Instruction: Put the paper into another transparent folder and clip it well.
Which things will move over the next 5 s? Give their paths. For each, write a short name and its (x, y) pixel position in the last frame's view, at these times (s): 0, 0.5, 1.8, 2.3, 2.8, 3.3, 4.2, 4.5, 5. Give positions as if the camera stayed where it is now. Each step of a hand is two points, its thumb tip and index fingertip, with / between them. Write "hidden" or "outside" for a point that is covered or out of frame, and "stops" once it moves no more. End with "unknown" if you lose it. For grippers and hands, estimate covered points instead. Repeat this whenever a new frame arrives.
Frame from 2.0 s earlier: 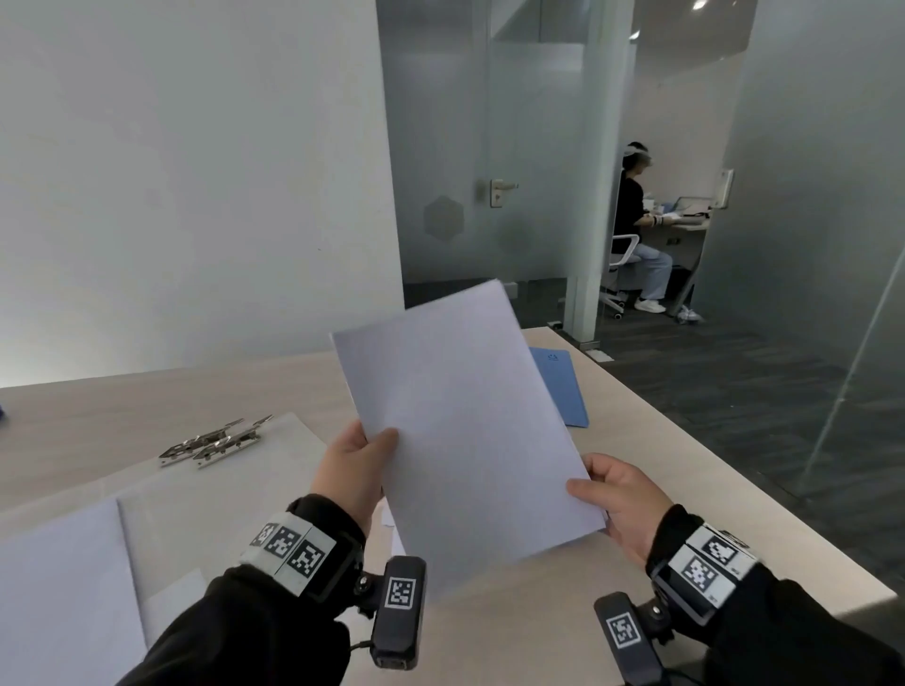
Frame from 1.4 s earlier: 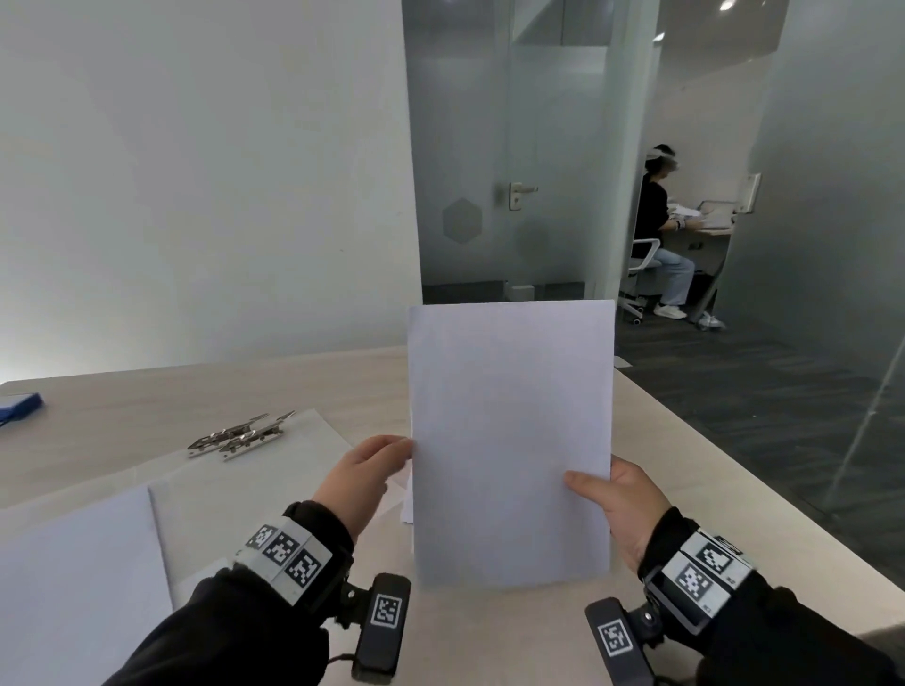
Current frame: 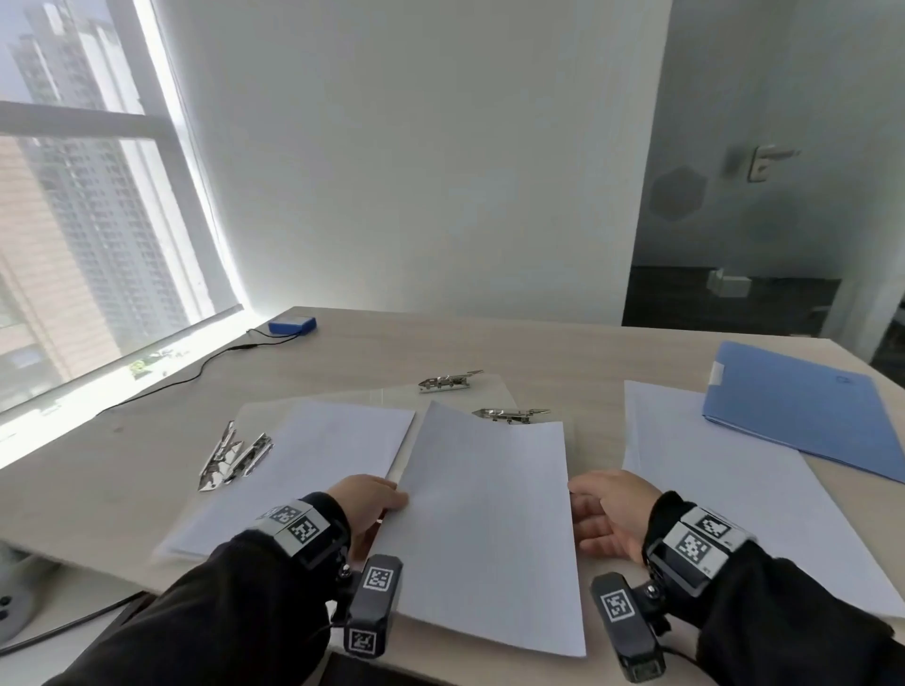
stack of white paper: (485, 521) (488, 505) (487, 508) (484, 508) (482, 507) (483, 503) (490, 497) (479, 495) (547, 403)
transparent clip folder: (399, 470) (399, 470) (399, 470) (399, 470) (399, 470) (399, 470) (399, 470) (395, 486) (443, 418)
left hand: (406, 510)/(406, 509) (416, 474)/(415, 486) (412, 470)/(417, 466) (414, 470)/(420, 464) (413, 469)/(422, 463) (415, 468)/(423, 461) (416, 473)/(420, 472) (406, 469)/(410, 469) (465, 454)/(487, 465)
right hand: (568, 489)/(559, 498) (576, 477)/(566, 485) (557, 413)/(551, 418) (521, 391)/(522, 376) (493, 430)/(481, 404) (491, 426)/(482, 400) (599, 472)/(592, 474) (552, 522)/(544, 531) (637, 452)/(607, 425)

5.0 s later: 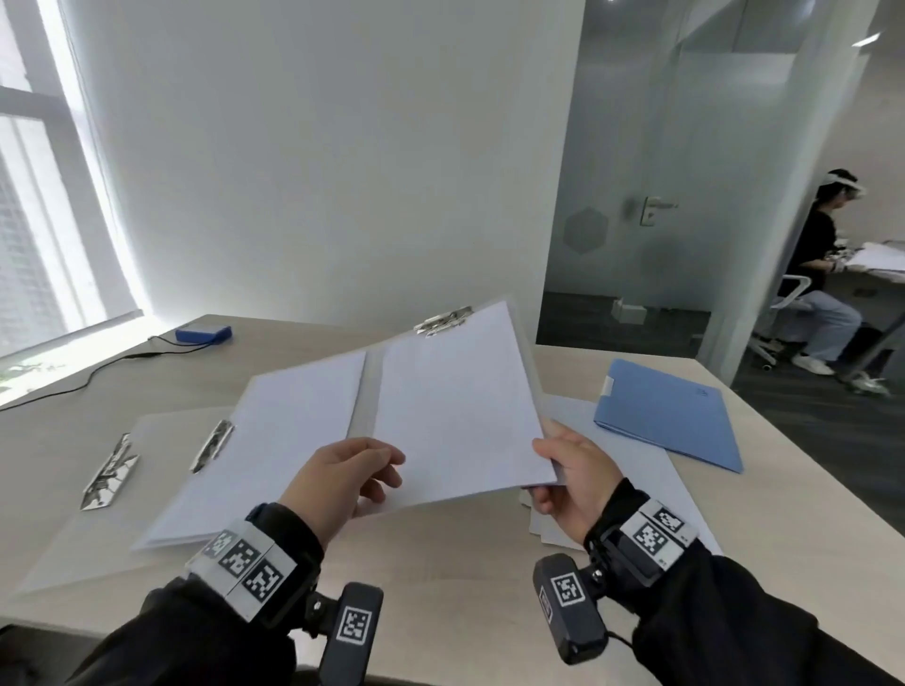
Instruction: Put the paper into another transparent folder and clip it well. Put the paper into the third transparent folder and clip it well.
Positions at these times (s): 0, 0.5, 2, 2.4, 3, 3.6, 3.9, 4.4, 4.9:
stack of white paper: (455, 406) (546, 401) hidden hidden hidden hidden hidden hidden hidden
transparent clip folder: (361, 421) (451, 402) (679, 417) (665, 399) (676, 406) stops
stack of white paper: hidden hidden (617, 480) (617, 480) (617, 480) (618, 485) (620, 487) (626, 480) (634, 491)
left hand: (380, 454)/(399, 464) (407, 434)/(406, 442) (555, 433)/(569, 428) (547, 445)/(554, 432) (559, 475)/(544, 455) (541, 487)/(542, 458) (533, 490)/(541, 462) (535, 480)/(544, 456) (540, 466)/(542, 468)
right hand: (530, 448)/(507, 425) (620, 451)/(602, 430) (744, 468)/(745, 454) (719, 441)/(715, 443) (724, 488)/(710, 489) (710, 513)/(699, 504) (700, 509)/(691, 510) (704, 528)/(697, 528) (727, 553)/(697, 535)

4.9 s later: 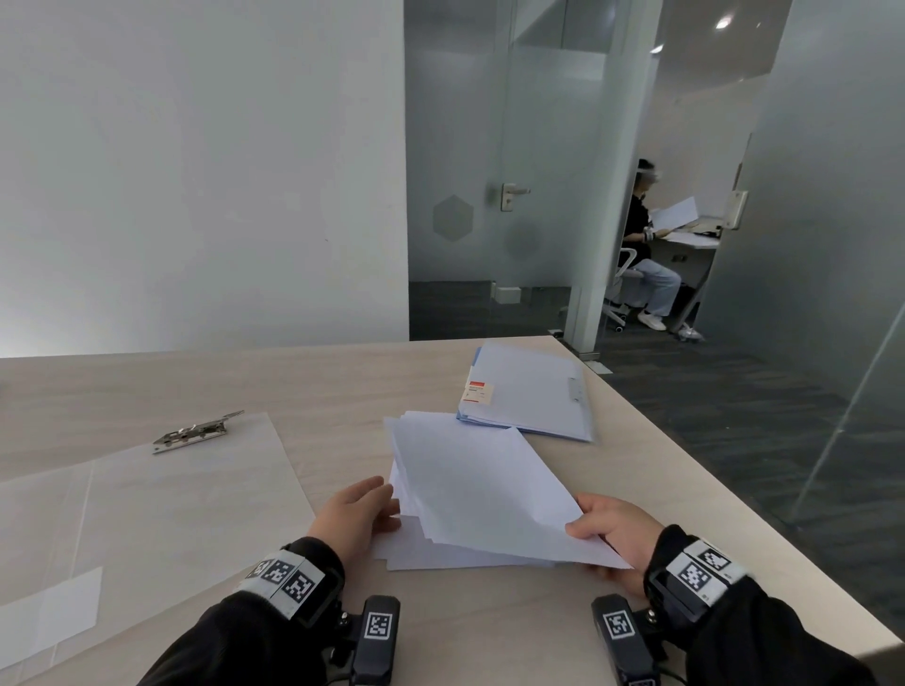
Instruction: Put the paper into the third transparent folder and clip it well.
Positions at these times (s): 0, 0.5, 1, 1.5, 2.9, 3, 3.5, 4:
stack of white paper: (488, 491) (483, 532) (490, 531) (507, 536) (495, 439) (498, 407) (517, 444) (444, 416)
left hand: (389, 487)/(395, 487) (413, 523)/(402, 531) (392, 514)/(385, 531) (384, 516)/(382, 531) (422, 447)/(430, 441) (419, 412)/(432, 408) (430, 435)/(447, 429) (371, 435)/(386, 424)
right hand: (573, 535)/(550, 520) (544, 529)/(543, 533) (568, 546)/(555, 539) (589, 558)/(572, 543) (590, 487)/(576, 476) (587, 470)/(574, 459) (576, 469)/(559, 447) (522, 474)/(507, 464)

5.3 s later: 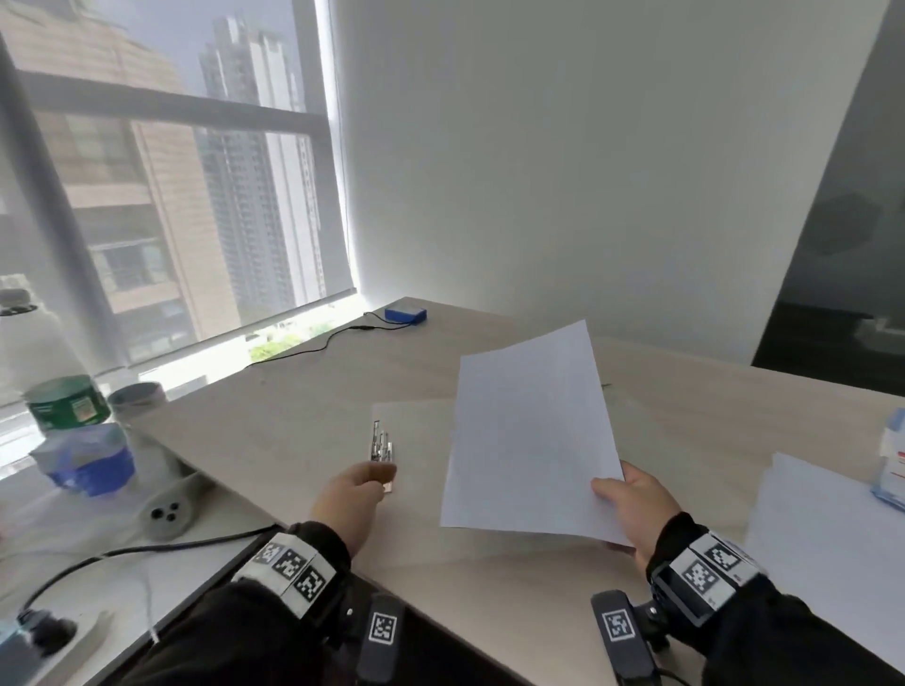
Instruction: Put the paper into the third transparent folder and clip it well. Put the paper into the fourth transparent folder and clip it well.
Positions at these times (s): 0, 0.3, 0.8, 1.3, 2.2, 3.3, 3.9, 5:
stack of white paper: (532, 441) (470, 455) (449, 468) (452, 474) (452, 475) (482, 459) stops
stack of white paper: (834, 545) (834, 545) (834, 545) (834, 545) (834, 545) (834, 545) outside outside
left hand: (379, 493)/(399, 472) (372, 510)/(393, 478) (368, 515)/(383, 474) (362, 444)/(365, 436) (370, 476)/(368, 460) (560, 492)/(570, 491) (811, 565)/(795, 558) (890, 565)/(837, 548)
right hand: (595, 484)/(580, 470) (534, 486)/(518, 473) (507, 481)/(496, 475) (538, 491)/(521, 477) (535, 491)/(520, 473) (659, 491)/(641, 483) outside outside

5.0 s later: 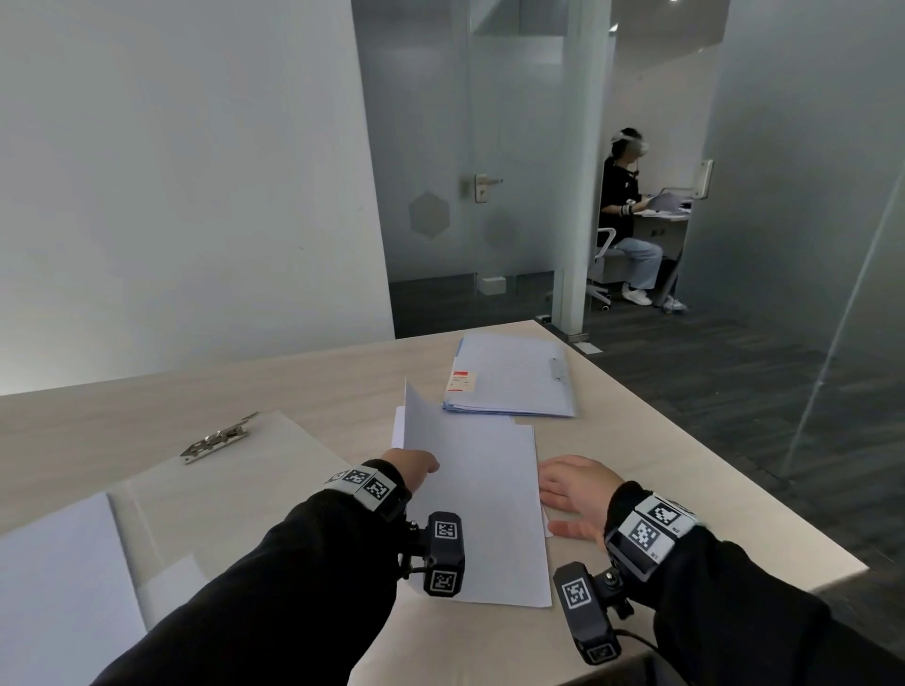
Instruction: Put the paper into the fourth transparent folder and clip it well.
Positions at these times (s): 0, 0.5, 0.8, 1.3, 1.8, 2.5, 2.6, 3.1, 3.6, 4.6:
stack of white paper: (478, 502) (473, 500) (448, 505) (405, 513) (404, 427) (421, 424) (425, 427) (446, 420) (381, 492) (320, 556)
transparent clip folder: (141, 545) (141, 545) (141, 545) (141, 545) (141, 545) (141, 545) (141, 545) (183, 523) (200, 584) (200, 584)
right hand: (536, 474)/(531, 474) (541, 475)/(534, 474) (543, 476)/(536, 474) (526, 477)/(519, 481) (475, 447)/(463, 445) (473, 447)/(462, 437) (478, 443)/(466, 434) (488, 439)/(479, 435) (432, 492)/(424, 483) (387, 498)/(389, 506)

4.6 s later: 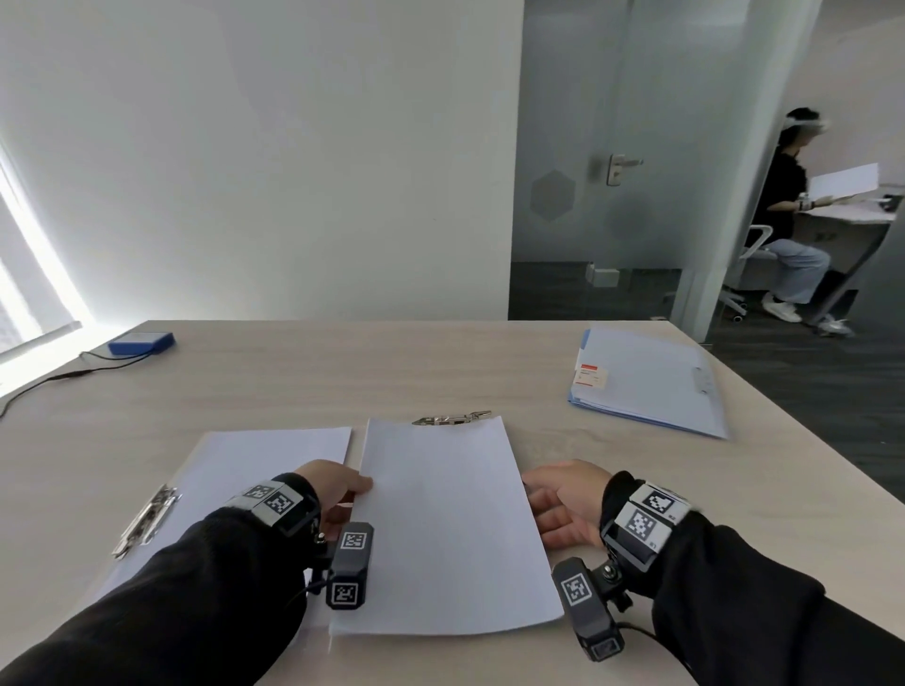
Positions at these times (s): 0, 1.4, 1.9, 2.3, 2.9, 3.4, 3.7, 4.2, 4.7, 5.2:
stack of white paper: (233, 481) (233, 481) (233, 481) (233, 481) (233, 481) (233, 481) (233, 481) (310, 441) (367, 399) hidden
stack of white paper: (445, 521) (446, 519) (438, 517) (444, 517) (448, 514) (451, 514) (445, 510) (491, 411) (538, 410) hidden
transparent clip folder: (346, 502) (346, 502) (346, 502) (346, 502) (346, 502) (346, 502) (345, 517) (398, 427) (439, 412) (588, 404)
left hand: (369, 490)/(367, 494) (361, 472)/(364, 469) (357, 470)/(363, 466) (361, 469)/(363, 466) (367, 473)/(366, 472) (367, 475)/(367, 473) (369, 475)/(371, 475) (394, 456)/(410, 462) (395, 449)/(395, 454) (483, 447)/(482, 416)
right hand: (520, 482)/(516, 489) (489, 395)/(484, 396) (430, 417)/(415, 400) (432, 431)/(416, 411) (556, 437)/(545, 438) (550, 462)/(546, 468) (522, 512)/(517, 528) (561, 454)/(543, 437) (615, 461)/(597, 448) (657, 472)/(637, 456)

